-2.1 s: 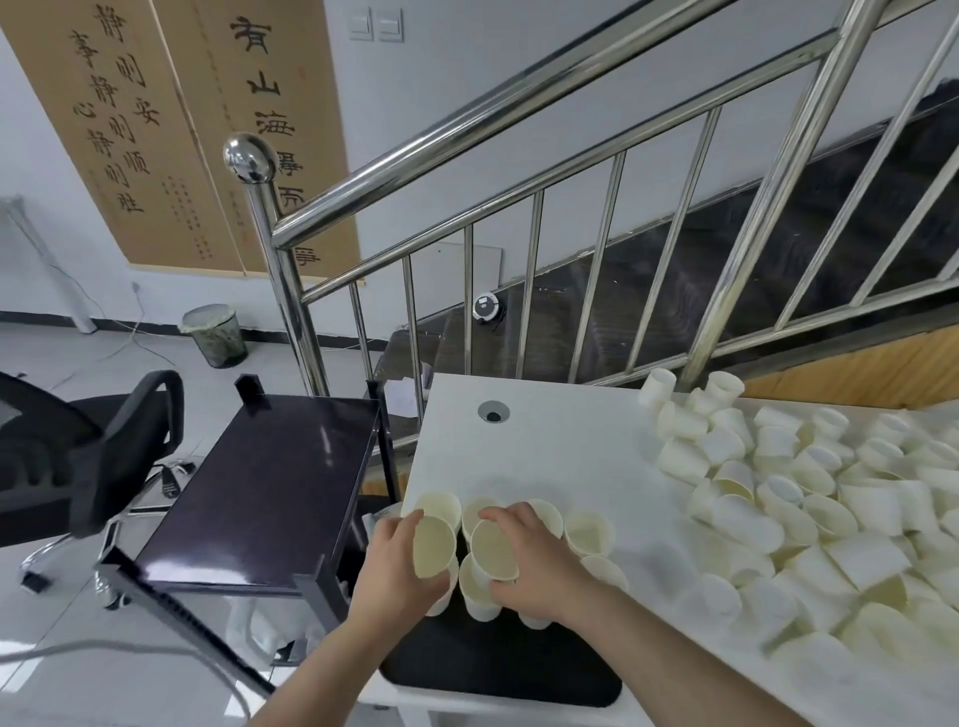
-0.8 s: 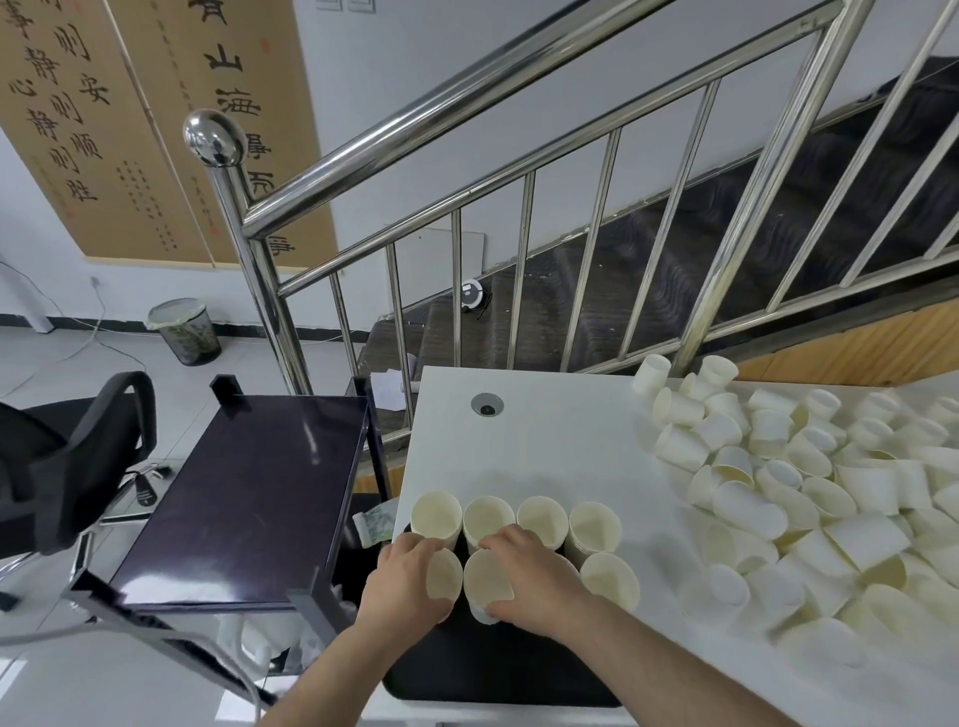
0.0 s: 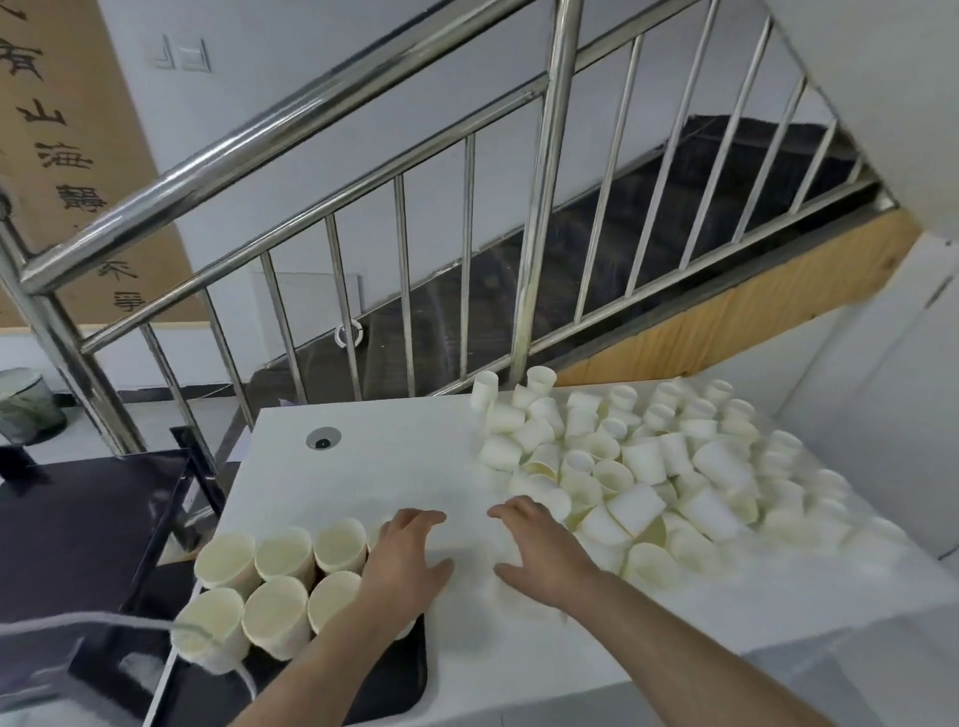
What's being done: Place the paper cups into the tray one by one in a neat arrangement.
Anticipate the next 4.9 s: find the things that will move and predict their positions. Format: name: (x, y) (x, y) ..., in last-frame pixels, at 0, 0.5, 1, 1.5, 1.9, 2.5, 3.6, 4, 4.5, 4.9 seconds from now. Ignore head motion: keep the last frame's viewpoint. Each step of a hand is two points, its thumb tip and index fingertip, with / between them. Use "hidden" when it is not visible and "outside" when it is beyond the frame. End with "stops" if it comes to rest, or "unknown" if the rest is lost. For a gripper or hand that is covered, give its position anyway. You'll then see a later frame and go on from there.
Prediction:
white paper cup: (502, 453) (502, 453) (502, 453) (506, 448) (494, 445) (490, 457) (489, 451) (490, 447) (489, 461) (457, 514)
white paper cup: (533, 435) (533, 435) (533, 435) (533, 435) (533, 435) (533, 434) (522, 435) (527, 428) (534, 442) (512, 491)
left hand: (450, 552)/(444, 506) (554, 520)/(541, 481) (524, 453)/(511, 434) (500, 447)/(486, 439) (504, 442)/(496, 449) (497, 461)/(484, 434) (496, 453)/(481, 423) (498, 451)/(483, 420) (503, 471)/(483, 430) (478, 529)/(450, 479)
right hand: (493, 558)/(488, 501) (601, 525)/(594, 478) (570, 463)/(563, 433) (530, 446)/(526, 428) (517, 452)/(510, 435) (539, 421)/(546, 412) (519, 441)/(514, 416) (523, 434)/(517, 404) (533, 454)/(524, 413) (512, 509)/(499, 458)

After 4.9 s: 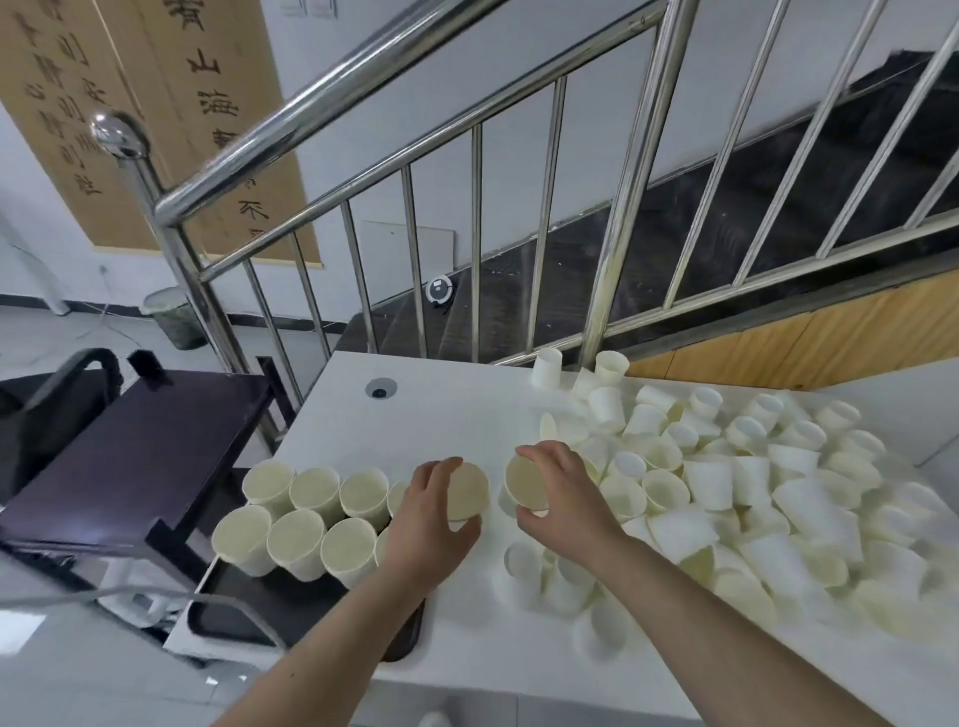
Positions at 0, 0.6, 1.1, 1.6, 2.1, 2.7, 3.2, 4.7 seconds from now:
white paper cup: (463, 493) (351, 511) (350, 535) (357, 547) (358, 544) (345, 546) (345, 546) hidden
white paper cup: (526, 483) (414, 510) (395, 537) (397, 551) stops
white paper cup: (560, 430) (560, 430) (560, 430) (560, 430) (560, 430) (560, 430) (560, 430) (530, 445)
white paper cup: (586, 455) (586, 455) (586, 455) (586, 455) (586, 455) (586, 455) (586, 455) (574, 434)
left hand: (476, 514)/(459, 456) (355, 531)/(348, 474) (344, 557)/(348, 494) (351, 558)/(358, 505) (367, 541)/(372, 496) (513, 522)/(510, 475) (553, 465)/(548, 429) (541, 426)/(536, 392)
right hand: (520, 502)/(518, 446) (405, 531)/(404, 468) (380, 557)/(383, 491) (392, 569)/(394, 508) (398, 558)/(406, 498) (551, 529)/(559, 474) (597, 478)/(603, 439) (584, 421)/(582, 422)

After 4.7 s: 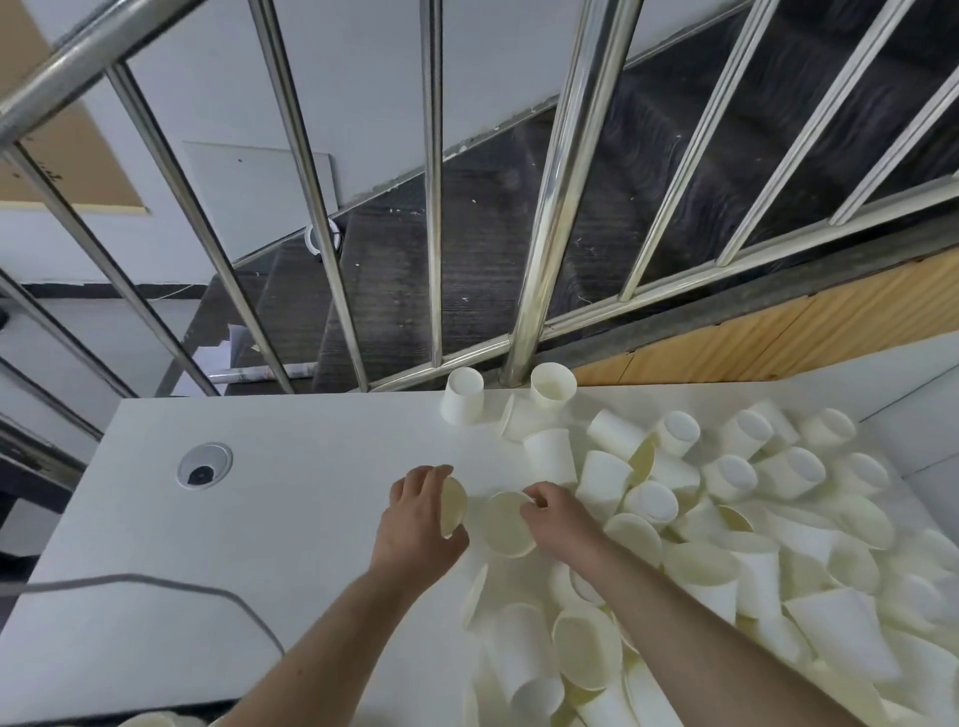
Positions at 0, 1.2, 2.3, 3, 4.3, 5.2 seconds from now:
white paper cup: (450, 507) (445, 536) outside outside outside outside
white paper cup: (508, 523) (505, 529) outside outside outside outside
left hand: (458, 527)/(447, 464) (453, 563)/(444, 491) outside outside outside outside
right hand: (523, 504)/(519, 494) (497, 552)/(490, 481) outside outside outside outside

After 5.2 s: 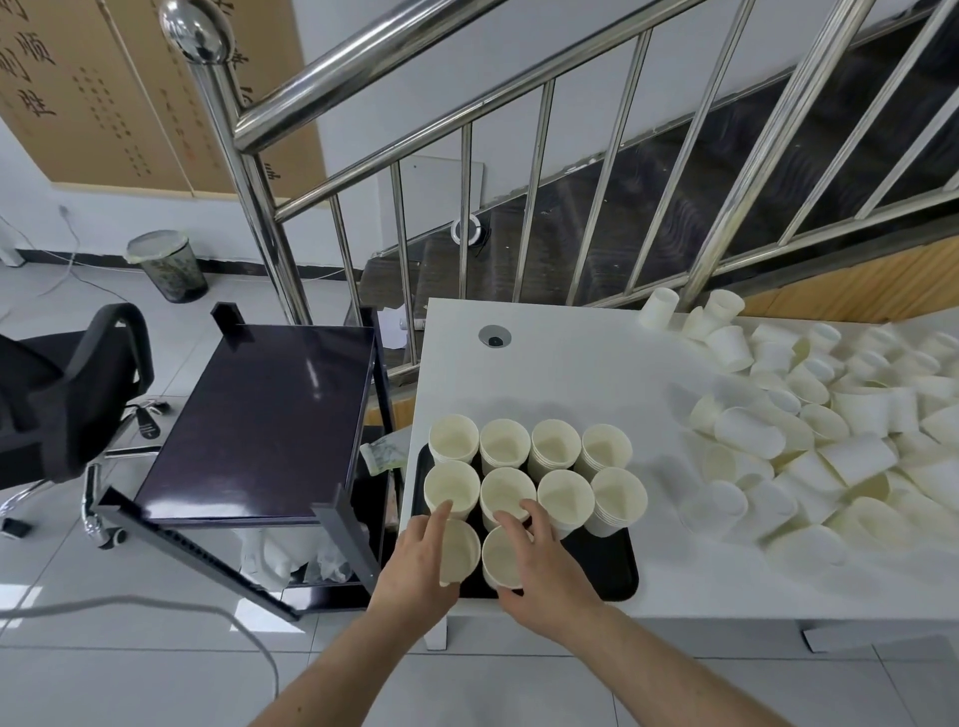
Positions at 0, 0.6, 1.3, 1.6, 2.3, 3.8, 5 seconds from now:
white paper cup: (503, 558) (504, 553) (486, 550) stops
white paper cup: hidden hidden hidden hidden (747, 404) (668, 385) (728, 438)
white paper cup: hidden hidden hidden hidden hidden (724, 402) (828, 423)
left hand: (460, 572)/(447, 493) (481, 563)/(435, 473) (659, 481)/(642, 422) (776, 488)/(755, 431) (740, 416)/(721, 382) (696, 392)/(667, 350) (764, 454)/(749, 397)
right hand: (502, 576)/(495, 507) (488, 577)/(505, 494) (707, 489)/(709, 438) (826, 498)/(830, 441) (755, 437)/(768, 400) (704, 426)/(698, 380) (798, 449)/(796, 382)

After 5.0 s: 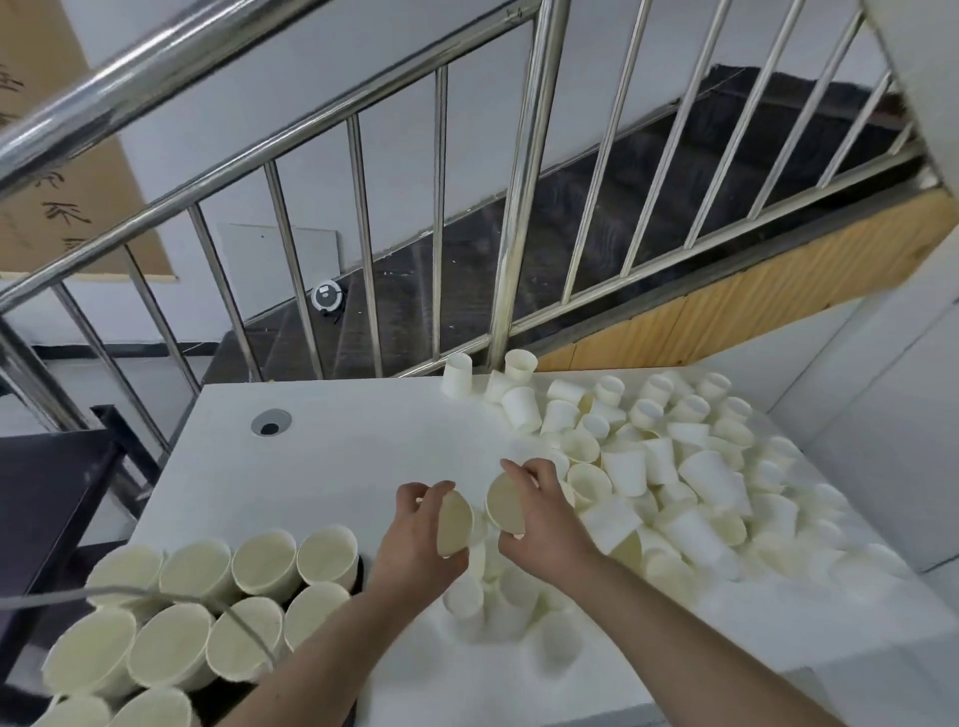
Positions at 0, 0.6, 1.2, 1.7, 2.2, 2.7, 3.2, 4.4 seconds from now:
white paper cup: (451, 523) (353, 671) (247, 713) (253, 711) (251, 709) (233, 713) stops
white paper cup: (508, 504) (417, 645) (308, 702) stops
white paper cup: (496, 544) (496, 544) (496, 544) (496, 544) (496, 544) (496, 544) (496, 544) (457, 549)
left hand: (463, 543)/(452, 479) (374, 705)/(351, 607) outside/(254, 652) outside/(258, 675) outside/(245, 711) (331, 674)/(334, 627) (479, 653)/(478, 598) (454, 552)/(432, 513)
right hand: (503, 530)/(503, 455) (420, 681)/(412, 584) outside/(323, 650) outside/(330, 628) outside/(328, 615) (367, 667)/(396, 593) (546, 643)/(557, 570) (499, 523)/(497, 543)

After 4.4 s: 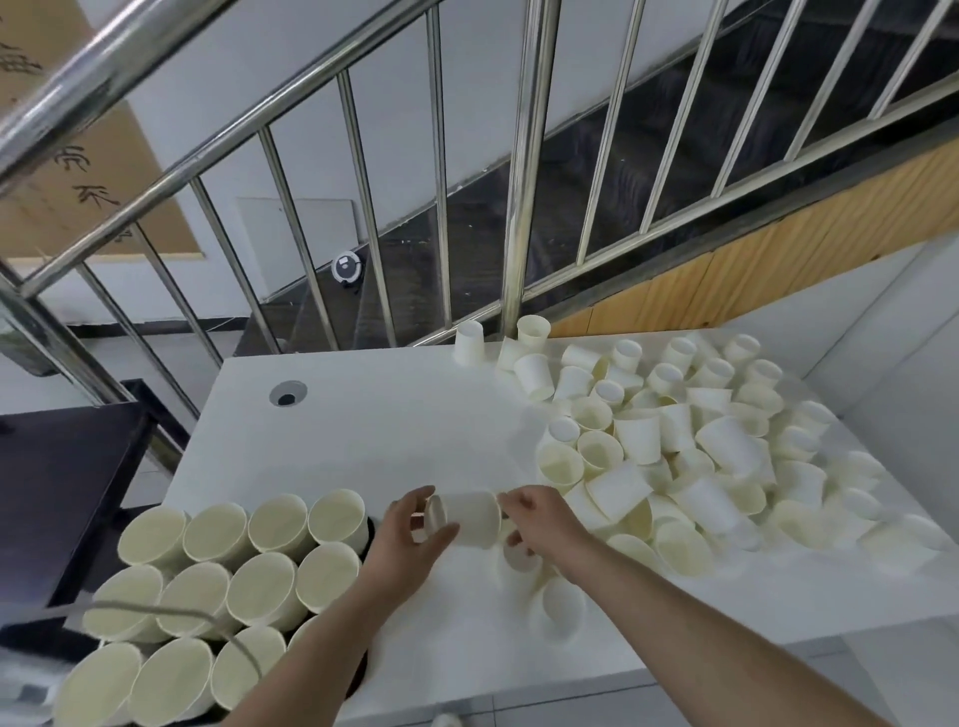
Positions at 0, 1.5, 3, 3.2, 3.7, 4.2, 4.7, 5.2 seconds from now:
white paper cup: (463, 519) (443, 517) (412, 568) (362, 622) (125, 677) (43, 687) (63, 702) (77, 697)
white paper cup: hidden (481, 516) (472, 558) (426, 605) (193, 665) (107, 687) (128, 700) (137, 696)
left hand: (455, 523)/(434, 485) (438, 532)/(437, 477) (425, 597)/(404, 519) (378, 655)/(354, 567) (146, 703)/(128, 616) (60, 713)/(59, 622) (78, 721)/(84, 636) (93, 712)/(100, 634)
right hand: (501, 495)/(500, 514) (494, 520)/(473, 496) (478, 580)/(457, 509) (434, 626)/(411, 545) (212, 685)/(195, 589) (124, 712)/(128, 620) (144, 718)/(156, 632) (154, 711)/(164, 631)

